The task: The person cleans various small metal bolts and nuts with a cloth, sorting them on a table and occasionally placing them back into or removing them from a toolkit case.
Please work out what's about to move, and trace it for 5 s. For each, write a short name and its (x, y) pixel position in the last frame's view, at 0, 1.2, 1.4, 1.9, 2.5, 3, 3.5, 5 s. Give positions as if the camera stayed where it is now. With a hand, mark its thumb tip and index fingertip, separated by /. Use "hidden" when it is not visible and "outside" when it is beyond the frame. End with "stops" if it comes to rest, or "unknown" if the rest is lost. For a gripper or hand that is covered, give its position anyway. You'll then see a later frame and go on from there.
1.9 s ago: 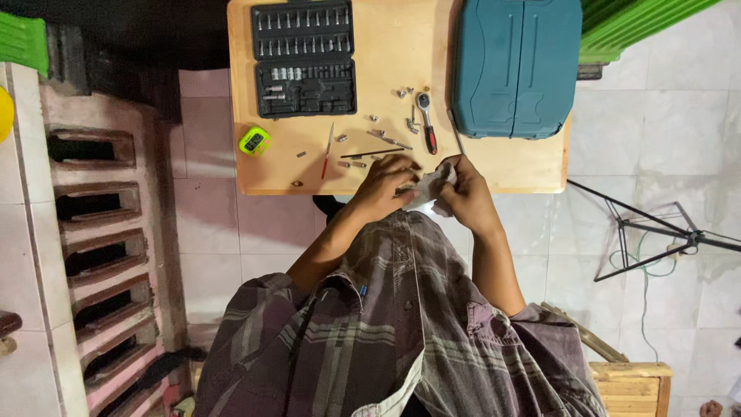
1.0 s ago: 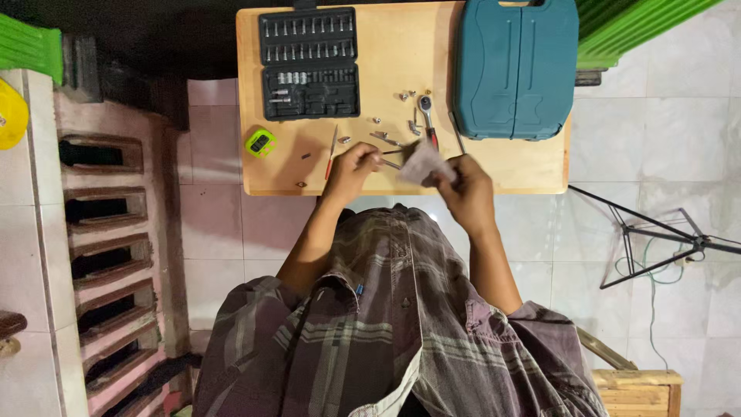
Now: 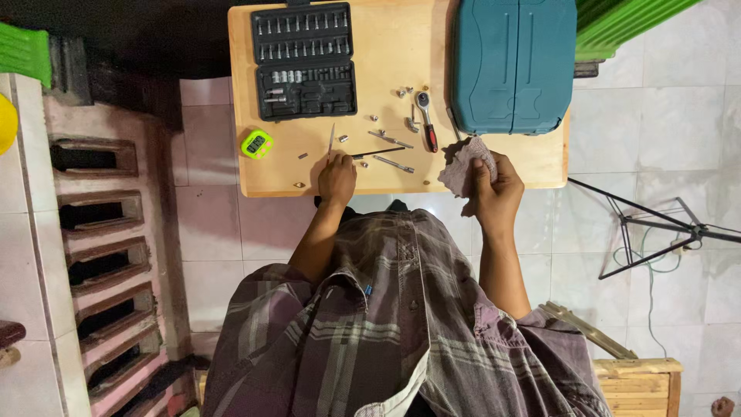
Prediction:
grey cleaning cloth: (465, 167) (500, 161) (504, 163) (486, 167) (493, 180) (418, 167) (430, 156) (327, 151)
chrome socket: (402, 93) (402, 93) (402, 93) (406, 92) (419, 107) (400, 129) (377, 157) (331, 142)
left hand: (354, 166)/(348, 161) (405, 152)/(400, 145) (410, 153)/(406, 144) (406, 110)/(404, 101) (419, 105)/(420, 101) (407, 167)/(404, 167) (372, 156)/(375, 153) (313, 138)/(318, 138)
right hand: (478, 158)/(473, 157) (515, 161)/(514, 155) (520, 157)/(518, 151) (502, 161)/(500, 154) (508, 176)/(507, 170) (425, 178)/(423, 153) (442, 154)/(435, 146) (332, 164)/(324, 149)

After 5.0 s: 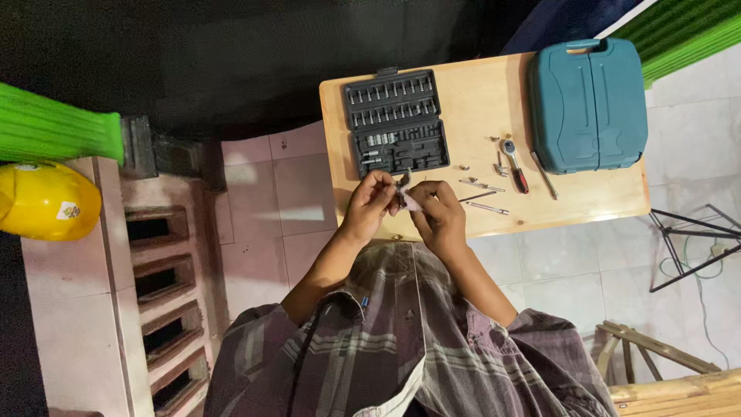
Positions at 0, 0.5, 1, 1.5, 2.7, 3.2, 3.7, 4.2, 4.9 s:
grey cleaning cloth: (406, 196) (416, 206) (396, 189) (398, 199) (410, 205) (410, 205) (419, 216) stops
chrome socket: (398, 186) hidden hidden hidden hidden hidden (415, 188) (422, 192) (422, 195)
left hand: (390, 186)/(392, 184) (387, 180)/(393, 186) (383, 183)/(394, 187) (394, 194)/(403, 194) (401, 190)/(403, 183) (396, 189)/(403, 198) (411, 195)/(414, 199) (407, 199)/(414, 202) (405, 202)/(410, 206)
right hand: (414, 207)/(409, 195) (419, 203)/(416, 195) (410, 201)/(398, 185) (407, 200)/(403, 184) (411, 190)/(413, 186) (413, 202)/(416, 188) (423, 202)/(425, 201) (430, 197)/(427, 191) (422, 199)/(418, 191)

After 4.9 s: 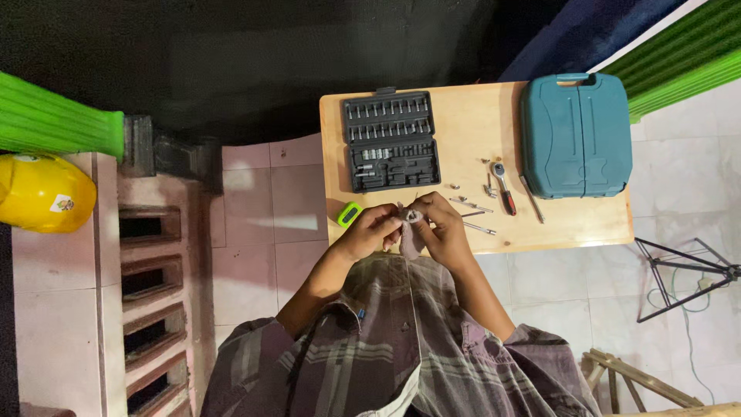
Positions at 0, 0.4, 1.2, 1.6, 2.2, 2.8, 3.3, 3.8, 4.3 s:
grey cleaning cloth: (409, 234) (428, 243) (400, 211) (422, 200) (438, 195) (442, 190) (460, 201) (459, 229) (501, 245)
chrome socket: (412, 215) (410, 224) (396, 217) (382, 167) hidden hidden hidden hidden hidden
left hand: (397, 220)/(402, 224) (400, 222)/(401, 231) (395, 208)/(402, 212) (387, 167)/(381, 180) (379, 147)/(371, 155) (379, 169)/(369, 171) (391, 199)/(386, 200) (395, 225)/(392, 224) (417, 232)/(415, 222)
right hand: (413, 218)/(410, 210) (425, 229)/(421, 228) (407, 217)/(400, 195) (429, 206)/(423, 186) (443, 201)/(443, 181) (446, 194)/(445, 177) (457, 204)/(465, 183) (480, 230)/(487, 239) (499, 232)/(501, 237)

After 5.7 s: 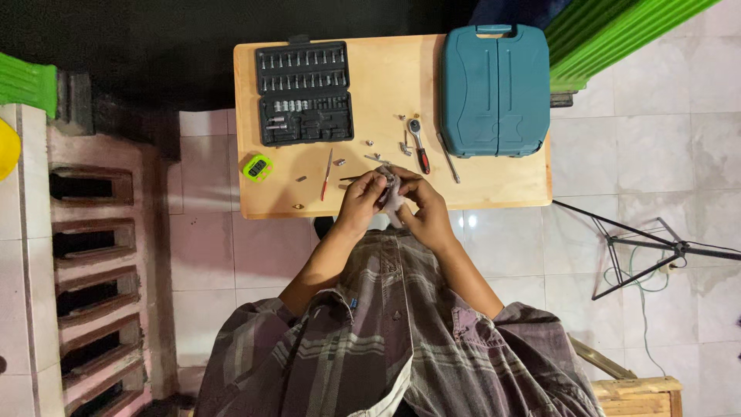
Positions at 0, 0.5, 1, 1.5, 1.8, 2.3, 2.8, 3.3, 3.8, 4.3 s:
grey cleaning cloth: (390, 193) (412, 172) (394, 204) (389, 201) (394, 205) (397, 205) (398, 199) (394, 190) (388, 192) (403, 191)
left hand: (380, 179)/(385, 187) (386, 182)/(385, 188) (392, 184)/(397, 190) (389, 182)/(396, 191) (388, 181)/(397, 187) (392, 190)/(396, 185) (393, 185)/(396, 183) (384, 178)/(390, 179) (382, 182)/(382, 181) (392, 190)/(399, 178)
right hand: (396, 204)/(401, 193) (420, 192)/(423, 187) (398, 197)/(402, 182) (396, 196)/(399, 183) (399, 197)/(400, 184) (404, 194)/(405, 184) (407, 194)/(408, 182) (400, 198)/(399, 186) (393, 192)/(394, 176) (404, 185)/(407, 178)

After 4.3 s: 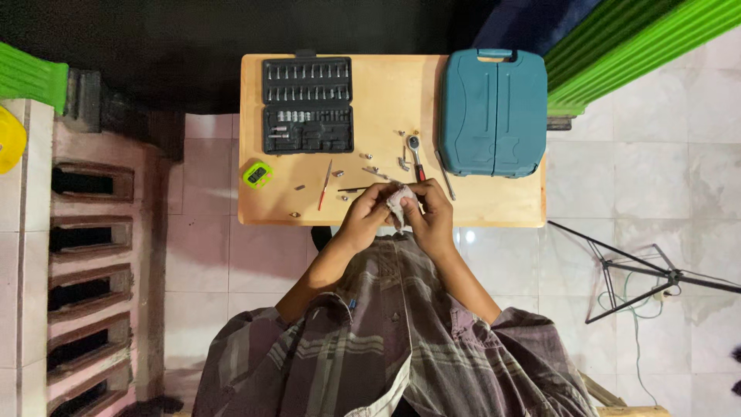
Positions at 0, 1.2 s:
grey cleaning cloth: (399, 204) (358, 201)
left hand: (388, 202)/(396, 191) (355, 194)/(362, 197)
right hand: (400, 198)/(404, 191) (364, 198)/(366, 188)

